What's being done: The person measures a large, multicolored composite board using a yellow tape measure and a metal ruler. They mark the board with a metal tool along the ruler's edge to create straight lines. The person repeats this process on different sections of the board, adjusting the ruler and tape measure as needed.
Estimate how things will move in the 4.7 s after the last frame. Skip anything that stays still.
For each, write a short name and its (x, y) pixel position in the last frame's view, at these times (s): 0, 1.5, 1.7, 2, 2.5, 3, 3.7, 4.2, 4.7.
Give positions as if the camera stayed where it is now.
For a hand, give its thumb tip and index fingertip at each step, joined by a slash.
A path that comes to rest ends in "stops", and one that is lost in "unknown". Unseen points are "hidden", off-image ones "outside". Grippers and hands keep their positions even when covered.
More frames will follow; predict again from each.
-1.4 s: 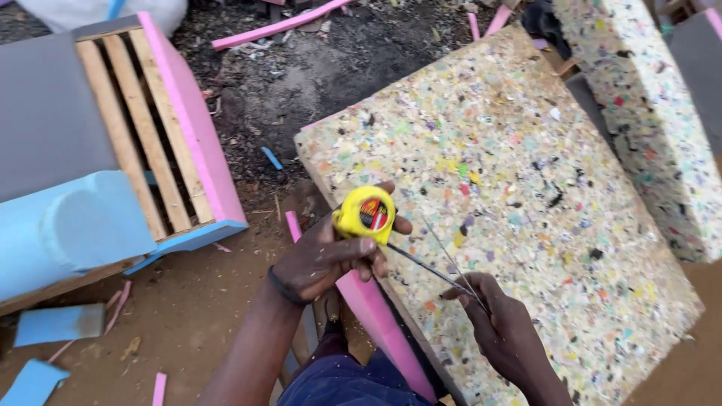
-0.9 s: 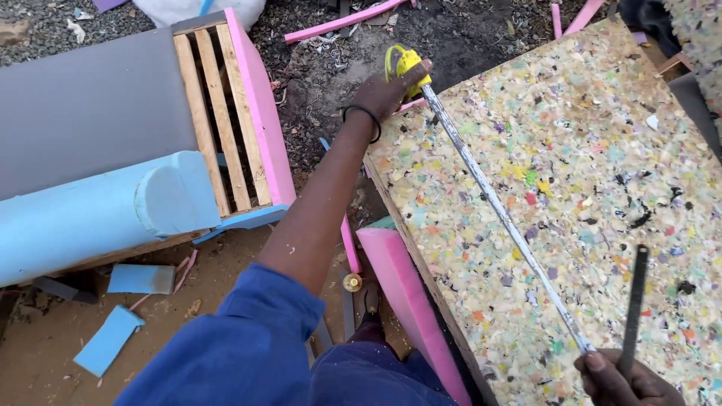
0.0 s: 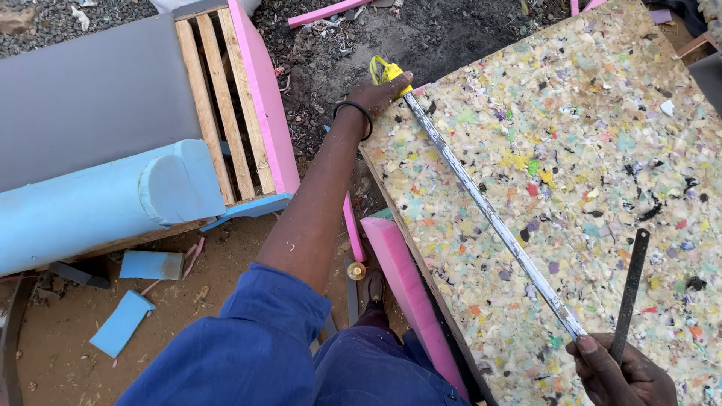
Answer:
yellow tape measure: (394, 78) (491, 256) (512, 310) (539, 351) (566, 366) (540, 350) (543, 336) (529, 307) (530, 309)
thin dark hacksaw blade: (628, 299) outside outside outside outside outside outside outside (563, 290)
left hand: (409, 75)/(386, 90) (410, 92)/(373, 66) unknown
right hand: (583, 338)/(569, 348) outside outside outside outside outside outside outside (591, 346)/(568, 295)

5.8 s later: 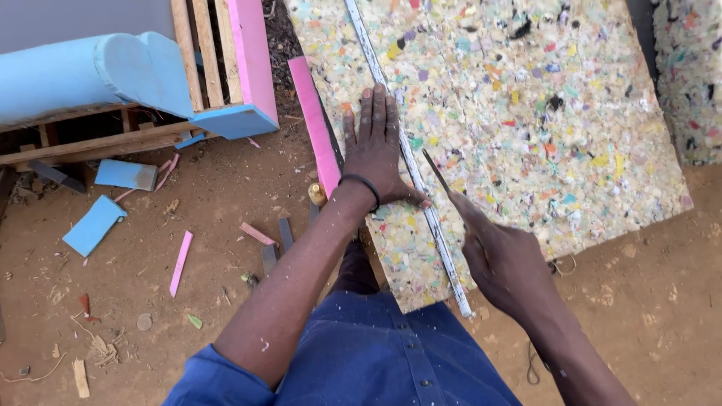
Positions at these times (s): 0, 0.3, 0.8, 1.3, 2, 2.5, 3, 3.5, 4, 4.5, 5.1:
yellow tape measure: (407, 155) (396, 111) (407, 145) (405, 151) (404, 140) (403, 141) (408, 155) (418, 177) (418, 182) (421, 178) (389, 101)
thin dark hacksaw blade: (446, 186) (380, 23) (430, 112) (488, 216) (431, 119) (394, 57) (444, 219) (435, 210) (478, 287) (445, 196) (436, 201)
left hand: (433, 208)/(391, 99) (434, 211)/(393, 102) (430, 206)/(395, 102) (430, 204)/(393, 102) (432, 208)/(396, 109) (433, 208)/(393, 105) (434, 210)/(392, 105) (440, 235)/(409, 135) (438, 239)/(407, 136) (433, 217)/(411, 135) (411, 126)/(387, 68)
right hand: (469, 237)/(454, 189) (400, 66)/(385, 26) (406, 105)/(387, 71) (498, 261)/(491, 211) (395, 98)/(378, 66) (414, 98)/(395, 58) (467, 259)/(449, 214) (461, 262)/(443, 216) (504, 344)/(489, 299) (441, 212)/(447, 185) (428, 229)/(446, 219)

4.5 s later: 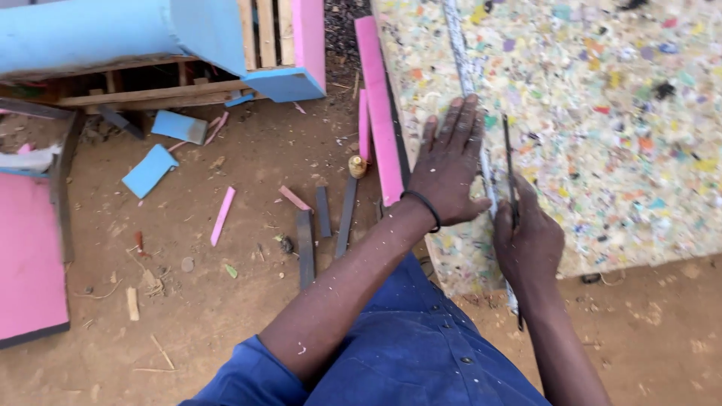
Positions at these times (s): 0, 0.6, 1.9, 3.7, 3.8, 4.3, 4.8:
yellow tape measure: (485, 164) (462, 75) outside outside outside (570, 159) (643, 73)
thin dark hacksaw blade: (511, 186) (496, 190) outside (551, 185) (577, 145) (616, 146) (684, 44)
left hand: (491, 207)/(482, 115) (482, 105)/(468, 35) (483, 91)/outside outside outside (583, 147)/(560, 130) outside
right hand: (504, 203)/(516, 174) (483, 219)/(504, 210) outside (515, 197)/(523, 206) (528, 170)/(536, 178) (586, 156)/(564, 160) (662, 55)/(674, 66)

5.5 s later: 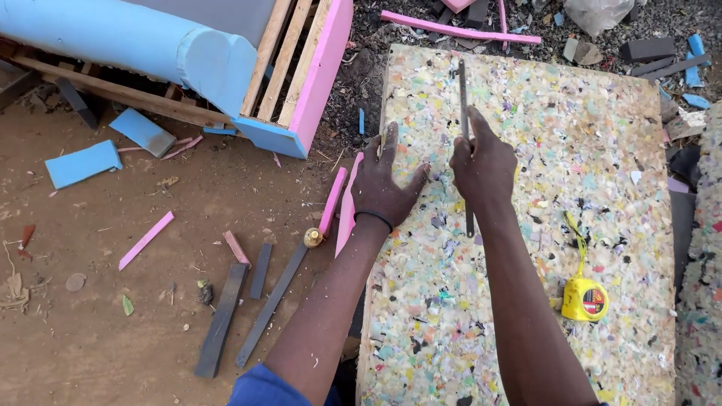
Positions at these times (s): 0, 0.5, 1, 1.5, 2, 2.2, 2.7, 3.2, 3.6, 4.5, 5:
thin dark hacksaw blade: (465, 135) (455, 111) (452, 143) (453, 143) (456, 142) (455, 95) (450, 131) (454, 187) (447, 177) (452, 164) (453, 203)
left hand: (428, 168)/(393, 125) (428, 167)/(394, 127) (429, 166)/(394, 128) (419, 162)/(392, 125) (433, 106)/(401, 139) (427, 108)/(394, 125) (422, 110)/(388, 136) (422, 109)/(389, 133) (419, 108)/(390, 133) (429, 187)/(382, 171) (424, 186)/(380, 167)
right hand: (466, 141)/(474, 109) (451, 115)/(453, 90) (451, 166)/(452, 134) (456, 156)/(455, 120) (460, 171)/(459, 145) (457, 135)/(458, 107) (456, 175)/(454, 139) (453, 235)/(458, 195) (449, 228)/(451, 188) (448, 215)/(451, 179) (451, 252)/(457, 216)

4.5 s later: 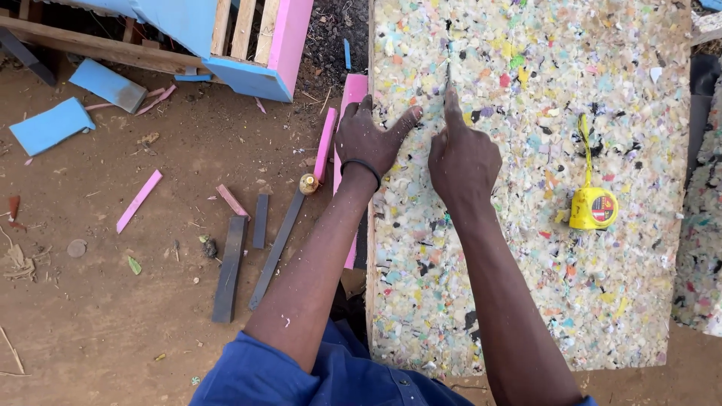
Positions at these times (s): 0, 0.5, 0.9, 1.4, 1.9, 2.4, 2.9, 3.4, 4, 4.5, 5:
thin dark hacksaw blade: (448, 79) (450, 124) (449, 174) (455, 195) (449, 159) (447, 191) (445, 155) (446, 129) (454, 234) (441, 235) (441, 202)
left hand: (423, 109)/(371, 97) (418, 108)/(368, 94) (418, 110)/(368, 92) (434, 113)/(368, 129) (425, 114)/(373, 134) (429, 120)/(376, 114) (423, 116)/(374, 139) (423, 116)/(379, 139) (434, 188)/(365, 162) (424, 194)/(377, 167) (420, 191)/(376, 166)
right hand: (445, 138)/(447, 98) (450, 178)/(454, 138) (445, 234)/(449, 192) (454, 217)/(457, 188) (449, 201)/(453, 162) (448, 244)/(447, 199) (441, 215)/(446, 169) (446, 187)/(447, 145) (458, 271)/(457, 232) (441, 287)/(440, 253) (441, 254)/(439, 223)

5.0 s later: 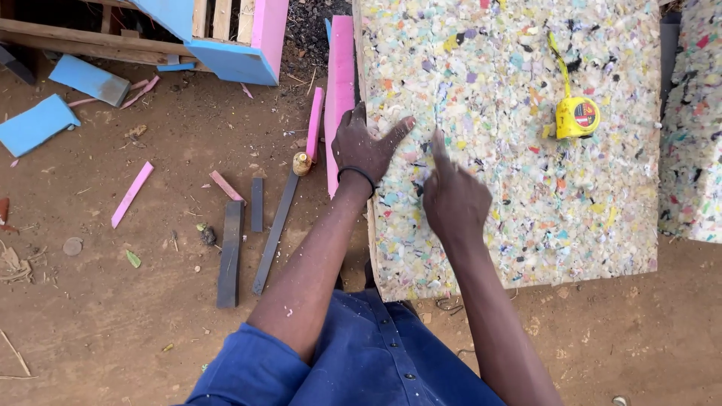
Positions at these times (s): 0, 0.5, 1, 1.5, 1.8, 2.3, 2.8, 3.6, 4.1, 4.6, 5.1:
thin dark hacksaw blade: (435, 130) (438, 154) (447, 240) (449, 226) (445, 209) (441, 217) (443, 199) (437, 192) (437, 194) (438, 225) (437, 257)
left hand: (415, 121)/(370, 107) (408, 125)/(366, 108) (411, 123)/(363, 107) (420, 213)/(359, 202) (417, 203)/(364, 193) (412, 204)/(369, 188) (412, 205)/(369, 188) (413, 204)/(373, 186) (409, 202)/(373, 184) (407, 202)/(367, 181) (407, 203)/(366, 180)
right hand: (439, 180)/(434, 152) (444, 205)/(444, 169) (446, 296)/(450, 264) (453, 287)/(450, 261) (449, 275)/(442, 262) (444, 266)/(439, 248) (441, 258)/(434, 228) (439, 241)/(434, 222) (439, 249)/(437, 230) (440, 281)/(435, 265) (442, 303)/(436, 278)

